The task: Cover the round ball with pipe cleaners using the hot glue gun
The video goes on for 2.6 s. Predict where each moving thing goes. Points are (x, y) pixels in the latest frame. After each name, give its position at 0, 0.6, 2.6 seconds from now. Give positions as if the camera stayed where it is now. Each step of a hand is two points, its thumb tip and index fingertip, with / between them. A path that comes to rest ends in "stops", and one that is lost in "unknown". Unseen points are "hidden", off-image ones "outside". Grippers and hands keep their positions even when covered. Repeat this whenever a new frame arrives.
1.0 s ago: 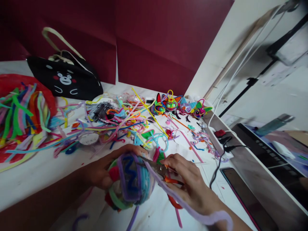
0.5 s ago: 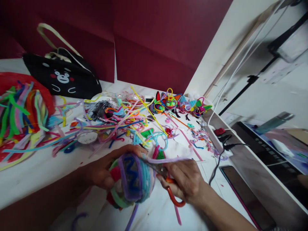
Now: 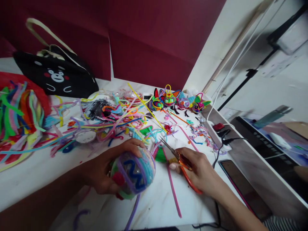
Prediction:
orange-handled scissors: (181, 162) (191, 142) (188, 146)
yellow hot glue gun: (174, 161) (174, 161) (188, 164)
right hand: (171, 164)/(176, 163) (194, 148)/(191, 145) (193, 175)/(196, 176)

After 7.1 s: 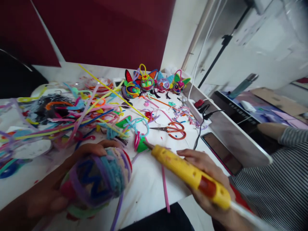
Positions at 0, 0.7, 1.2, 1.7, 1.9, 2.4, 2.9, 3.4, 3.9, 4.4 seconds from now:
pipe-cleaner-covered ball: hidden hidden (102, 183) (104, 194) (104, 195) (105, 194) (106, 194) (106, 190) (107, 188) (107, 190)
yellow hot glue gun: (190, 173) (177, 142) (174, 139) (175, 143) stops
right hand: (185, 177)/(183, 165) (176, 148)/(181, 145) (177, 143)/(178, 139) (121, 174)/(127, 169) (120, 176)/(126, 171) (120, 177)/(125, 171) (120, 177)/(125, 173) (122, 174)/(125, 169) (124, 173)/(125, 168) (123, 176)/(124, 166)

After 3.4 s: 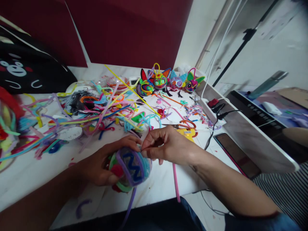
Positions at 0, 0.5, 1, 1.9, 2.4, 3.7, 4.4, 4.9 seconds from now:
pipe-cleaner-covered ball: (130, 167) (130, 166) (129, 168) (128, 165) (129, 164) (127, 169) (127, 160) (128, 151)
left hand: (119, 185)/(140, 151) (117, 184)/(138, 152) (111, 195)/(136, 153) (111, 183)/(135, 150) (113, 180)/(135, 149) (115, 188)/(137, 155) (118, 174)/(137, 140) (119, 157)/(129, 131)
right hand: (142, 156)/(144, 153) (143, 156)/(144, 152) (142, 158)/(143, 151) (138, 154)/(144, 150) (141, 151)/(143, 149) (139, 159)/(141, 146) (137, 153)/(143, 139) (140, 145)/(142, 135)

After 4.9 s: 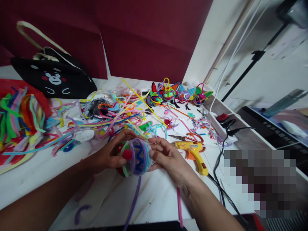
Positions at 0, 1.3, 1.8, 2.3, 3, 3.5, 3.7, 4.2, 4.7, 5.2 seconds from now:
pipe-cleaner-covered ball: (134, 157) (150, 136) (149, 134) (148, 134) (150, 135) (151, 135) stops
right hand: (146, 152)/(148, 143) (161, 137)/(161, 131) (162, 136)/(162, 129) (160, 139)/(159, 130) (163, 144)/(164, 129) (165, 146)/(165, 130) (165, 147)/(166, 129) (164, 146)/(165, 129) (166, 146)/(166, 130) (167, 143)/(164, 128)

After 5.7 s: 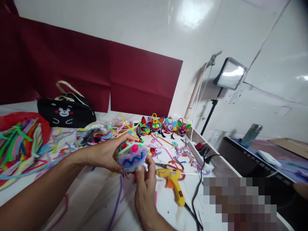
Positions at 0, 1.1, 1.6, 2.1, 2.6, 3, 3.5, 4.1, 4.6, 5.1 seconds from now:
left hand: (123, 174)/(136, 144) (126, 173)/(136, 145) (125, 172)/(136, 145) (126, 173)/(136, 146) (126, 173)/(136, 147) (125, 175)/(135, 147) (124, 175)/(134, 148) (128, 171)/(135, 145) (126, 168)/(135, 142) (126, 166)/(141, 141)
right hand: (140, 165)/(142, 154) (141, 164)/(141, 154) (140, 164)/(142, 154) (140, 164)/(141, 156) (140, 163)/(142, 156) (139, 164)/(141, 156) (139, 164)/(141, 156) (139, 163)/(142, 155) (140, 163)/(142, 155) (144, 159)/(145, 151)

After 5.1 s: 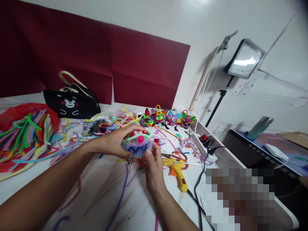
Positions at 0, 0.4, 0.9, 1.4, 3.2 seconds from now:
pipe-cleaner-covered ball: (138, 144) (146, 143) (145, 144) (138, 148) (124, 141)
left hand: (131, 154)/(145, 132) (139, 155)/(145, 125) (130, 147)/(138, 127) (126, 168)/(140, 131) (116, 142)/(127, 134)
right hand: (148, 148)/(149, 141) (151, 147)/(154, 140) (157, 145)/(149, 140) (151, 146)/(138, 142) (122, 206)/(115, 211)

